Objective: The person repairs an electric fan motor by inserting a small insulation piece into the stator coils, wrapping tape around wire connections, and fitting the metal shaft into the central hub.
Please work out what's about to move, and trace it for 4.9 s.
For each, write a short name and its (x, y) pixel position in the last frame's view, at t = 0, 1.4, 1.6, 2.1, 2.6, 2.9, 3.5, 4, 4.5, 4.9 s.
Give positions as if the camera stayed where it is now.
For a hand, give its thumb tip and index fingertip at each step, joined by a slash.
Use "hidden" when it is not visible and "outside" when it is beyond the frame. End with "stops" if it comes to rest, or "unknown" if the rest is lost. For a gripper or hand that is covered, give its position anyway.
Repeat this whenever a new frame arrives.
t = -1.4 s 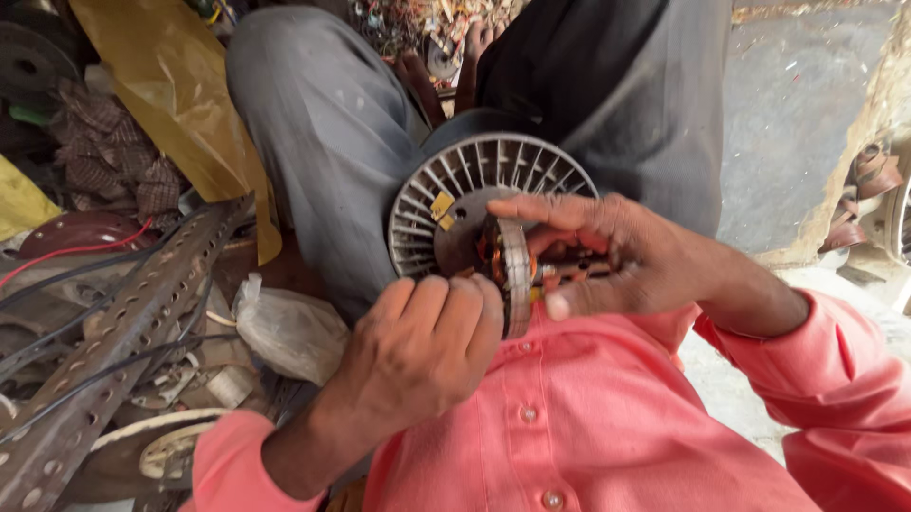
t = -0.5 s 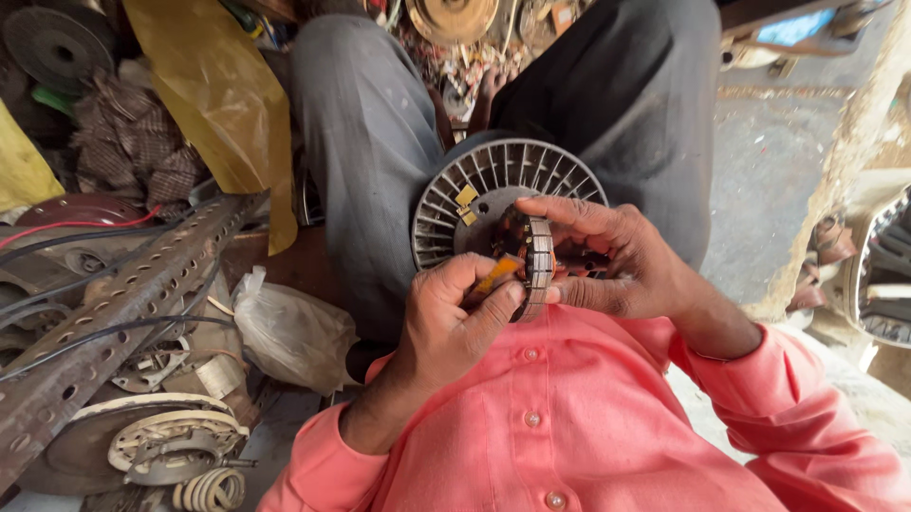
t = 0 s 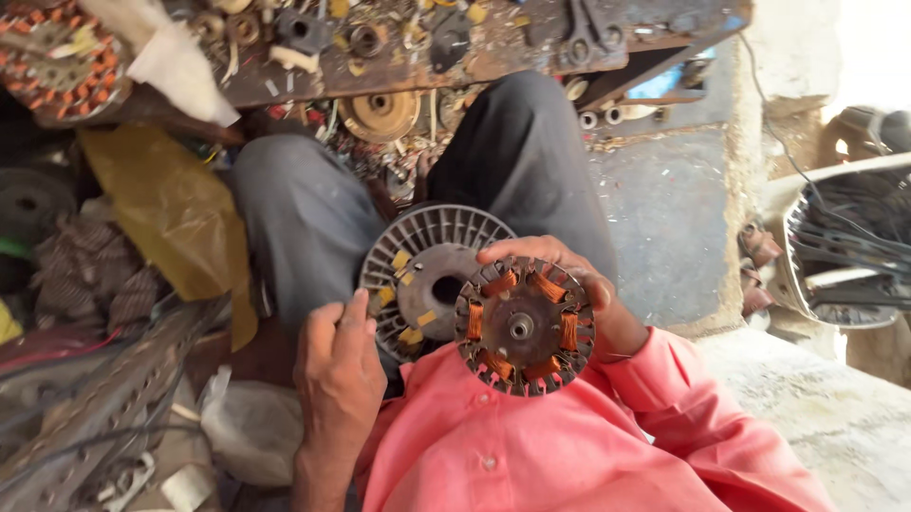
motor stator with copper coils and shaft: (522, 326) (413, 305) (445, 303) (461, 296) (472, 275) (472, 280) (454, 275) (452, 270) (454, 280) (460, 271)
left hand: (369, 322)/(362, 293) (379, 380)/(382, 244) (497, 409)/(371, 261) (477, 358)/(465, 319) (504, 318)/(495, 298) (500, 312)/(477, 283) (469, 339)/(444, 304) (487, 317)/(462, 287) (456, 289)/(438, 265) (470, 336)/(454, 295)
right hand: (608, 296)/(486, 258) (572, 174)/(489, 169) (505, 214)/(401, 226) (531, 228)/(434, 227) (545, 234)/(469, 205) (546, 235)/(473, 201) (509, 213)/(420, 217) (506, 223)/(435, 206) (568, 237)/(443, 195) (510, 214)/(423, 221)

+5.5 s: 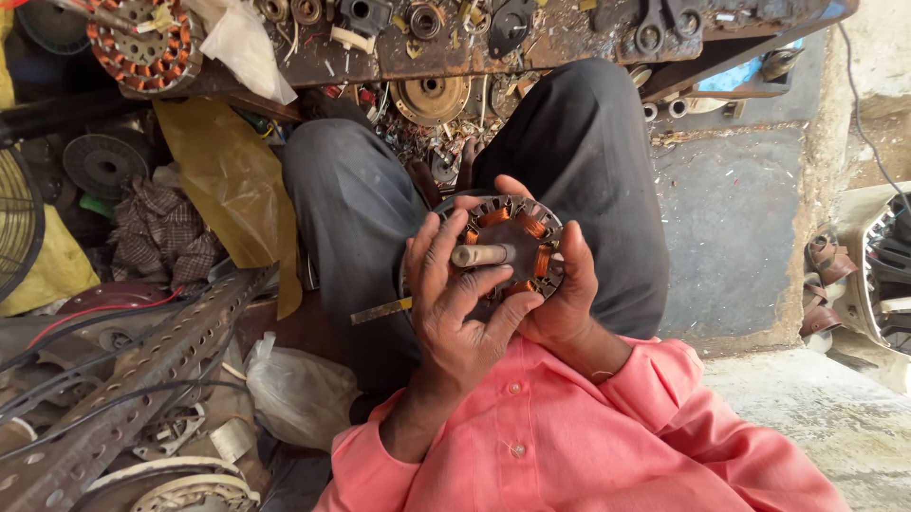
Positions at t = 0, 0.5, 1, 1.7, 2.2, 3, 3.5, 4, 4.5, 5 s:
motor stator with copper coils and shaft: (507, 252) (513, 254) (514, 253) (506, 259) (523, 295) (491, 279) (475, 274) (456, 274) (500, 293) (495, 280)
blue metal cabinet door: hidden hidden hidden hidden hidden hidden hidden hidden (834, 55) outside
left hand: (540, 300)/(504, 269) (533, 288)/(516, 277) (510, 305)/(486, 267) (541, 274)/(488, 231) (491, 290)/(503, 255) (492, 301)/(489, 285) (460, 276)/(454, 261) (405, 256)/(423, 250) (497, 304)/(497, 289) (477, 301)/(465, 267)
right hand: (579, 221)/(502, 181) (581, 234)/(513, 175) (599, 202)/(495, 190) (578, 236)/(515, 190) (574, 219)/(488, 229) (551, 198)/(475, 214) outside outside outside outside

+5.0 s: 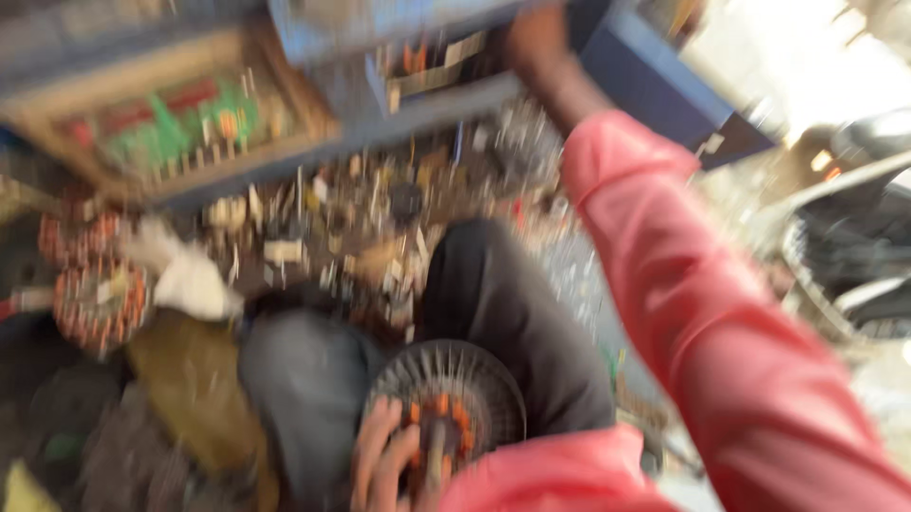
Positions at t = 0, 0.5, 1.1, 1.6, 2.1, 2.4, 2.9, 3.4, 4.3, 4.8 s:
motor stator with copper coils and shaft: (434, 437) (441, 417) (376, 480) (356, 502) (374, 504) outside (367, 493) (365, 490) (363, 503) (389, 489)
roll of masking tape: hidden (497, 188) (524, 428) hidden hidden hidden hidden (489, 411) (489, 411) (542, 384)
left hand: (424, 464)/(402, 436) (440, 418)/(426, 390) (330, 495)/(362, 451) (339, 491)/(360, 455) (335, 493)/(370, 463) (340, 489)/(371, 465) (324, 493)/(348, 455) (327, 488)/(355, 442) (327, 490)/(353, 465) (393, 488)/(379, 479)
right hand: (491, 22)/(497, 8) (515, 229)/(505, 216) outside outside/(315, 485) outside outside/(344, 488) outside/(363, 462) outside/(370, 461) outside (482, 484)/(491, 381)

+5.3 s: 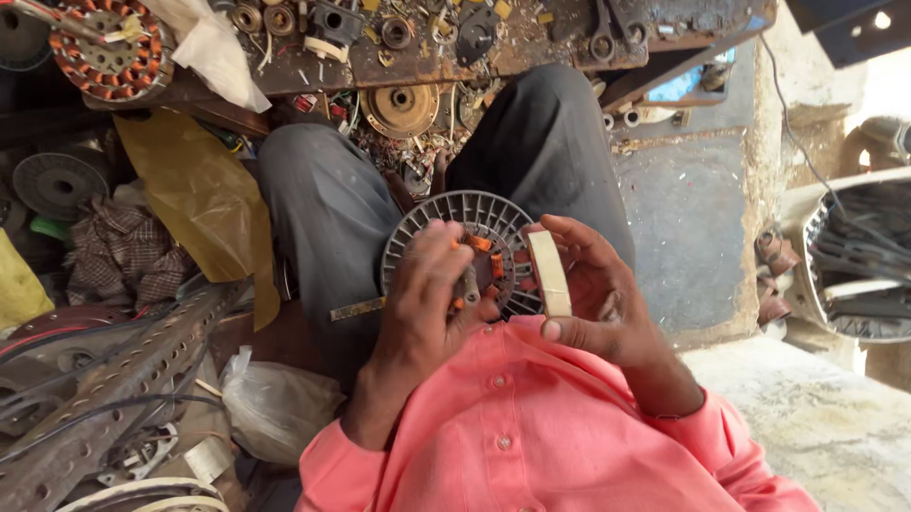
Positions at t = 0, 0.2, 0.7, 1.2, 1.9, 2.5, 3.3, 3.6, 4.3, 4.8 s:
roll of masking tape: (552, 274) (531, 283) (518, 294) (529, 293) (524, 216) (530, 223) (537, 227) (538, 229) (537, 270) (540, 270)
left hand: (487, 301)/(460, 258) (513, 325)/(516, 301) (525, 327)/(530, 312) (509, 321)/(496, 287) (471, 220)/(463, 212) (496, 245)/(501, 215) (501, 240)/(515, 213) (505, 240)/(494, 221) (486, 250)/(476, 246) (490, 252)/(474, 249)
right hand: (547, 332)/(549, 220) (526, 344)/(538, 225) (515, 348)/(529, 238) (535, 360)/(536, 238) (513, 263)/(493, 174) (538, 264)/(512, 190) (538, 257)/(513, 192) (540, 266)/(520, 186) (535, 296)/(498, 251) (533, 296)/(497, 252)

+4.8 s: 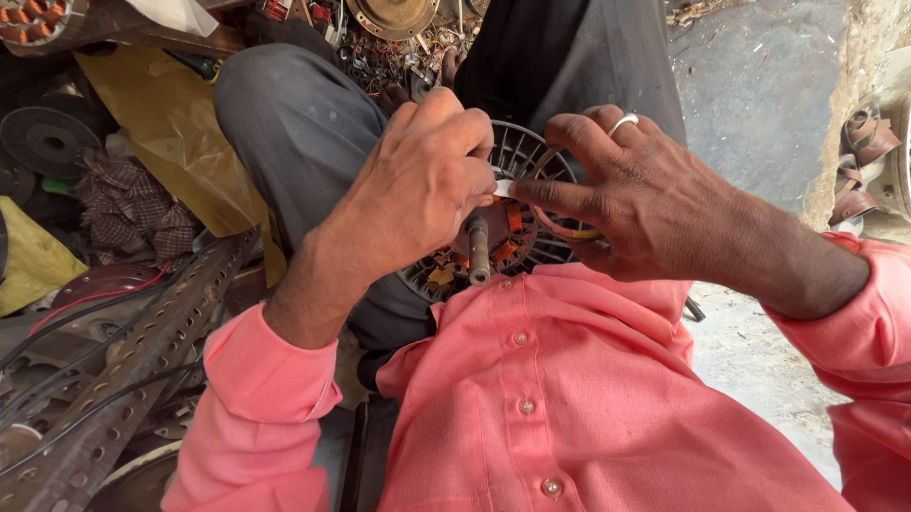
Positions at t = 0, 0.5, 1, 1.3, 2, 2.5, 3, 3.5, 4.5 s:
motor stator with copper coils and shaft: (480, 228) (486, 235) (483, 228) (482, 228) (487, 234) (486, 233) (492, 245) (491, 229) (505, 235)
roll of masking tape: (571, 196) (563, 195) (502, 148) (507, 155) (517, 170) (525, 181) (535, 172) (548, 197) (557, 204)
left hand: (501, 195)/(482, 193) (488, 298)/(507, 201) (545, 257)/(475, 177) (559, 248)/(464, 172) (513, 278)/(480, 158) (553, 264)/(464, 173) (504, 279)/(501, 170) (539, 263)/(471, 167) (520, 292)/(522, 167)
right hand: (557, 242)/(510, 194) (563, 245)/(518, 195) (550, 203)/(471, 171) (563, 231)/(487, 177) (530, 223)/(485, 169) (555, 249)/(499, 170) (552, 234)/(515, 183) (564, 251)/(501, 172) (566, 257)/(512, 171)

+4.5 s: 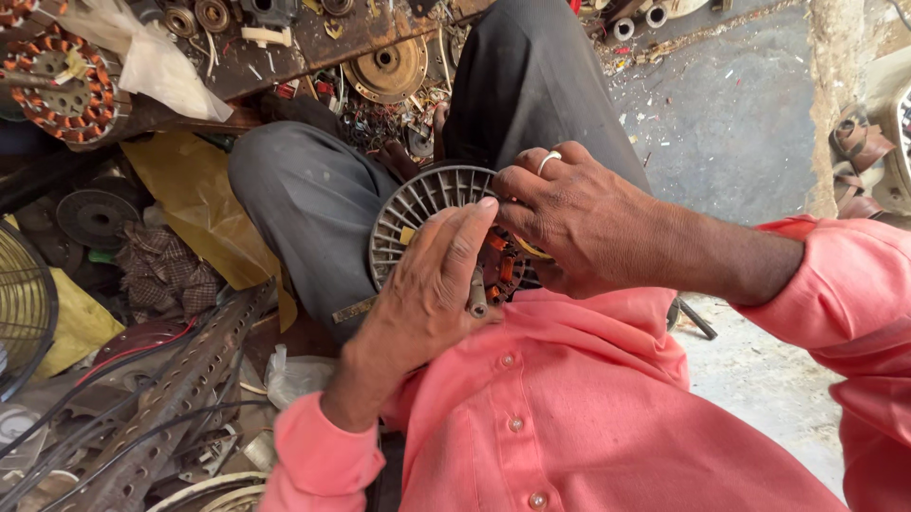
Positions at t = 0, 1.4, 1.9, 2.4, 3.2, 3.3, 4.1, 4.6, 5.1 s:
left hand: (508, 315)/(486, 204) (490, 320)/(485, 222) (516, 292)/(478, 216) (516, 312)/(472, 208) (512, 290)/(462, 211) (509, 291)/(466, 215) (494, 320)/(492, 212) (508, 294)/(472, 207) (494, 329)/(464, 211)
right hand: (549, 279)/(489, 207) (559, 284)/(497, 220) (526, 269)/(489, 218) (550, 282)/(485, 220) (547, 276)/(482, 215) (550, 282)/(487, 222) (525, 267)/(500, 226) (545, 275)/(488, 219) (552, 284)/(483, 222)

